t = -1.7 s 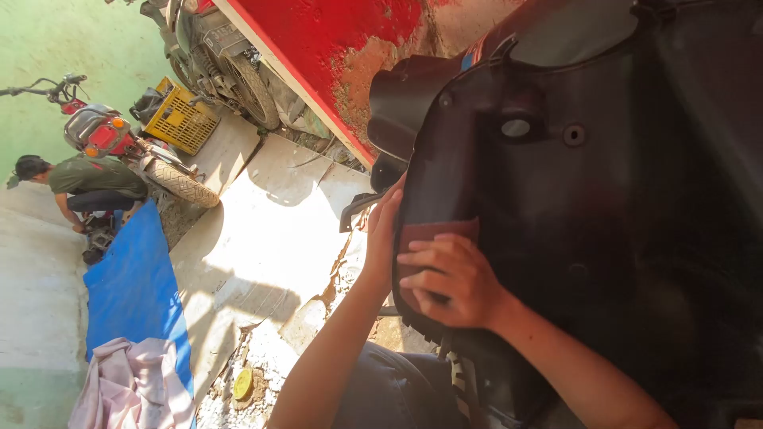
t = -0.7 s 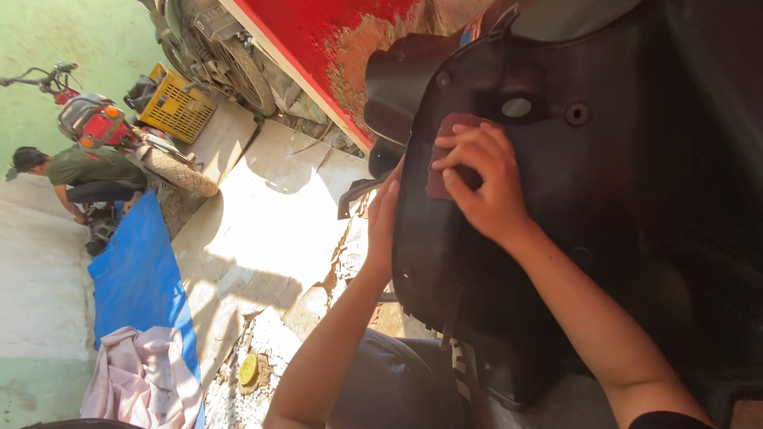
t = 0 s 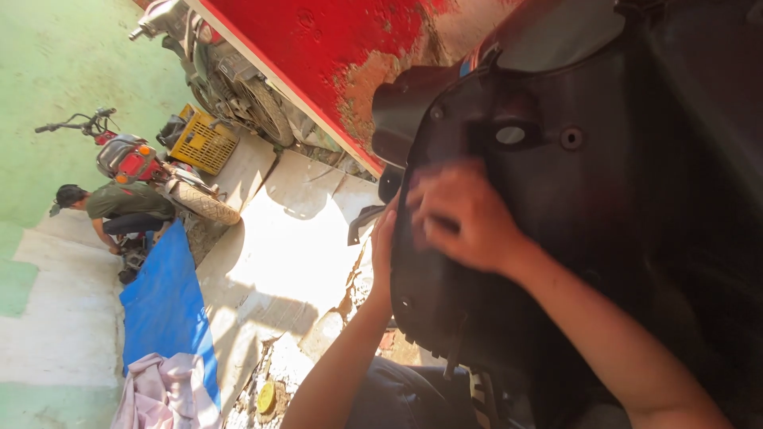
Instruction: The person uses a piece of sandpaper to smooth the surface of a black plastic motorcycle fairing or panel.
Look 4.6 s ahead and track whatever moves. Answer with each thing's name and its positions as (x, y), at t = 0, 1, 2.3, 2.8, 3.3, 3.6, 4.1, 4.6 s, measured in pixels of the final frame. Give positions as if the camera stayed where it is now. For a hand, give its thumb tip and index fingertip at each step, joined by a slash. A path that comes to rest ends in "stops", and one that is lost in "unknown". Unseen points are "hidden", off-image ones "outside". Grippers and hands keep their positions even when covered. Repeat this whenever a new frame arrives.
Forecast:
reddish-brown sandpaper: (445, 203) (455, 175) (451, 239) (448, 233) (445, 235) (455, 168) (455, 216) (469, 199)
left hand: (388, 215)/(410, 186) (402, 209)/(410, 186) (359, 204)/(417, 191) (360, 205)/(417, 193) (351, 207)/(404, 198) (382, 200)/(417, 190) (388, 208)/(407, 197) (390, 205)/(401, 199)
right hand: (432, 223)/(427, 217) (445, 185)/(429, 171) (432, 257)/(424, 220) (433, 253)/(418, 220) (426, 260)/(410, 227) (445, 179)/(436, 134) (441, 227)/(429, 183) (448, 210)/(447, 159)

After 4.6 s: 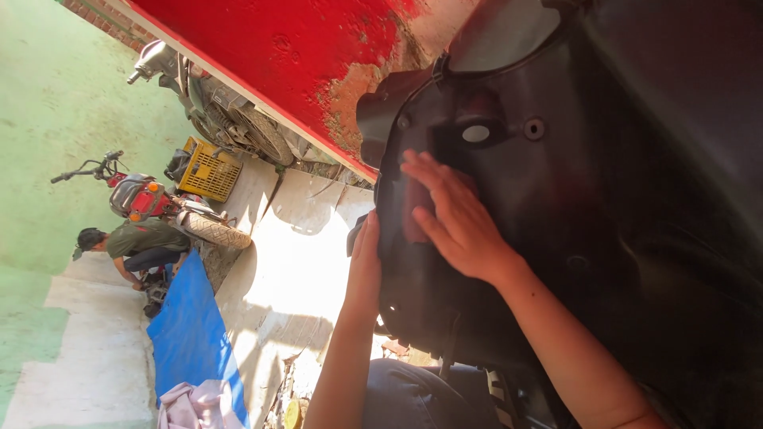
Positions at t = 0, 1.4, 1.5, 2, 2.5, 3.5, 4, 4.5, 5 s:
reddish-brown sandpaper: (434, 205) (462, 187) (471, 184) (452, 189) (427, 217) (459, 180) (431, 220) (438, 221) (483, 210)
left hand: (368, 219)/(381, 210) (405, 232)/(400, 205) (412, 235)/(403, 207) (426, 249)/(407, 205) (384, 234)/(389, 209) (372, 223)/(398, 214) (373, 223)/(396, 215) (380, 224)/(387, 213) (389, 223)/(392, 209)
right hand: (415, 218)/(407, 170) (444, 207)/(466, 162) (449, 201)/(479, 156) (436, 208)/(466, 159) (416, 234)/(431, 177) (451, 194)/(483, 150) (406, 239)/(436, 174) (410, 248)/(431, 188) (456, 237)/(485, 189)

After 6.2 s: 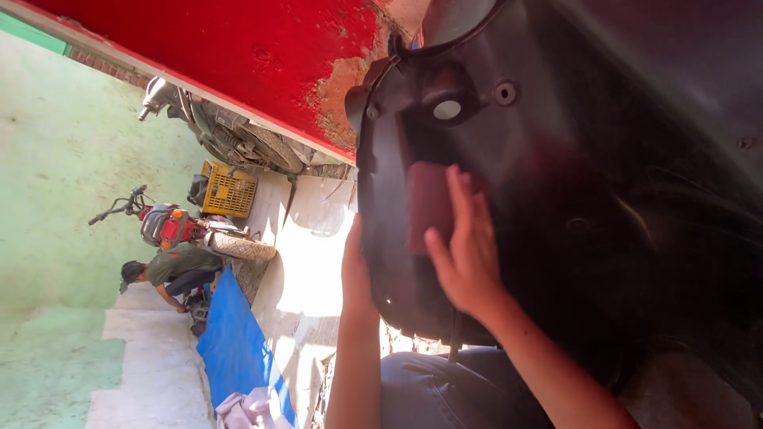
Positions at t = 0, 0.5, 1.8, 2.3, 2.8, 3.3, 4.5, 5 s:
reddish-brown sandpaper: (442, 209) (409, 243) (405, 275) (450, 227) (472, 209) (418, 198) (412, 200) (418, 238)
left hand: (354, 220)/(385, 207) (359, 224)/(386, 211) (351, 219)/(381, 210) (354, 219)/(383, 211) (359, 220)/(385, 206) (359, 224)/(385, 206) (374, 232)/(379, 206) (372, 232)/(378, 208)
right hand: (431, 228)/(464, 171) (404, 265)/(429, 202) (403, 311)/(403, 264) (436, 261)/(442, 214) (459, 231)/(480, 180) (417, 213)/(436, 154) (395, 224)/(419, 160) (402, 270)/(418, 205)

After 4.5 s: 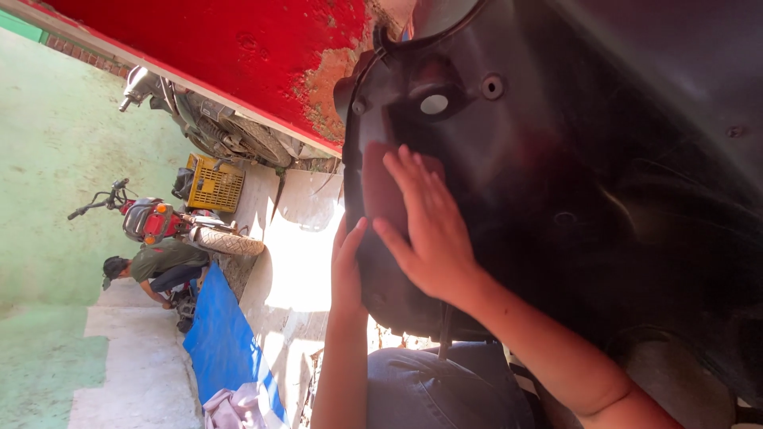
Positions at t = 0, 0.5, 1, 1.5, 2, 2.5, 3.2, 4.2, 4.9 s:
reddish-brown sandpaper: (398, 188) (406, 227) (458, 197) (448, 215) (424, 235) (436, 190) (391, 157) (409, 227) (400, 243)
black plastic motorcycle panel: (565, 174) (562, 175) (560, 172) (557, 169) (556, 170) (553, 164) (567, 173) (567, 171) (554, 168)
left hand: (361, 223)/(366, 197) (358, 224)/(364, 199) (366, 225)/(364, 196) (383, 229)/(370, 198) (383, 233)/(370, 201) (366, 225)/(358, 196) (390, 242)/(371, 207) (365, 239)/(371, 199) (342, 218)/(358, 202)
right hand: (382, 214)/(404, 147) (390, 261)/(405, 193) (435, 229)/(459, 177) (437, 232)/(453, 184) (417, 262)/(421, 209) (421, 219)/(437, 164) (384, 176)/(394, 119) (400, 252)/(405, 198) (398, 262)/(406, 208)

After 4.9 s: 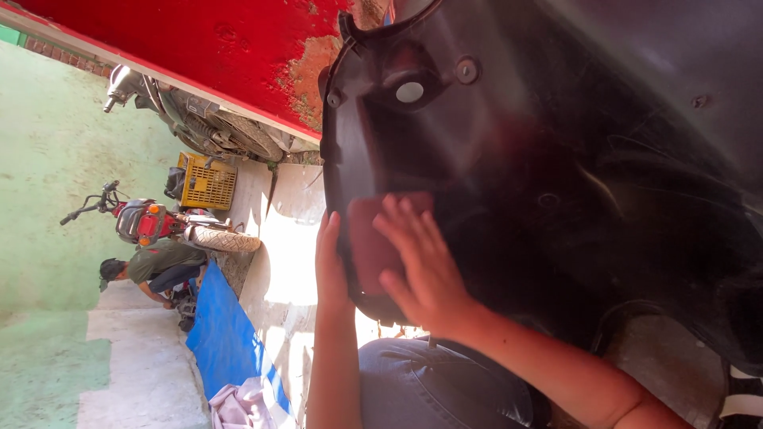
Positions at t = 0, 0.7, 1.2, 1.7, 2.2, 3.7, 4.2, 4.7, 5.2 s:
reddish-brown sandpaper: (390, 242) (387, 196) (362, 206) (364, 173) (377, 154) (404, 243) (457, 200) (444, 239) (419, 283)
black plastic motorcycle panel: (546, 156) (550, 156) (554, 157) (562, 159) (555, 155) (545, 151) (546, 156) (526, 165) (527, 165)
left hand: (331, 218)/(347, 200) (301, 227)/(344, 199) (295, 237)/(341, 205) (300, 238)/(347, 205) (299, 233)/(344, 203) (302, 225)/(343, 198) (321, 222)/(353, 199) (327, 220)/(366, 195) (328, 222)/(366, 198)
right hand: (389, 262)/(394, 206) (385, 213)/(393, 152) (342, 238)/(333, 172) (355, 194)/(343, 135) (375, 180)/(368, 132) (400, 287)/(392, 245) (445, 235)/(459, 183) (435, 270)/(451, 215) (425, 307)/(429, 252)

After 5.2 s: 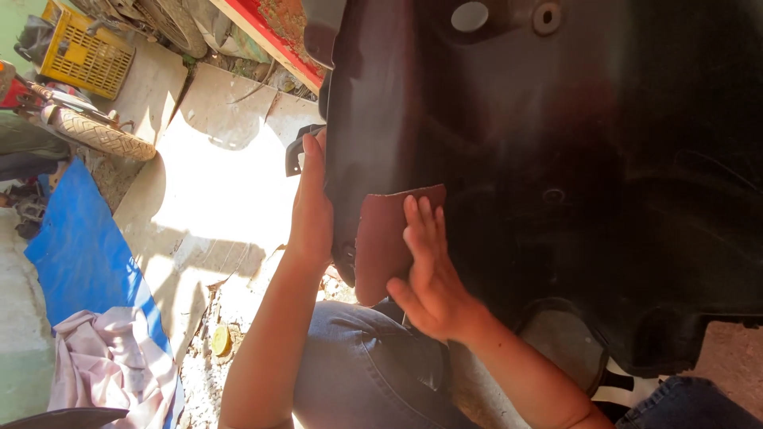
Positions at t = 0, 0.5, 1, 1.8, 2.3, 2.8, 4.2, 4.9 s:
reddish-brown sandpaper: (397, 242) (442, 184) (467, 107) (412, 56) (385, 106) (394, 91) (424, 105) (504, 83)
black plastic motorcycle panel: (572, 137) (568, 130) (572, 129) (581, 128) (581, 129) (582, 132) (538, 161) (603, 134)
left hand: (304, 136)/(357, 122) (297, 139)/(349, 117) (306, 143)/(358, 124) (300, 142)/(356, 123) (308, 147)/(355, 124) (306, 144)/(358, 130) outside outside
right hand: (395, 270)/(420, 209) (430, 212)/(464, 153) (449, 147)/(488, 82) (411, 90)/(441, 11) (387, 150)/(416, 57) (386, 140)/(418, 43) (418, 145)/(439, 67) (467, 149)/(515, 36)

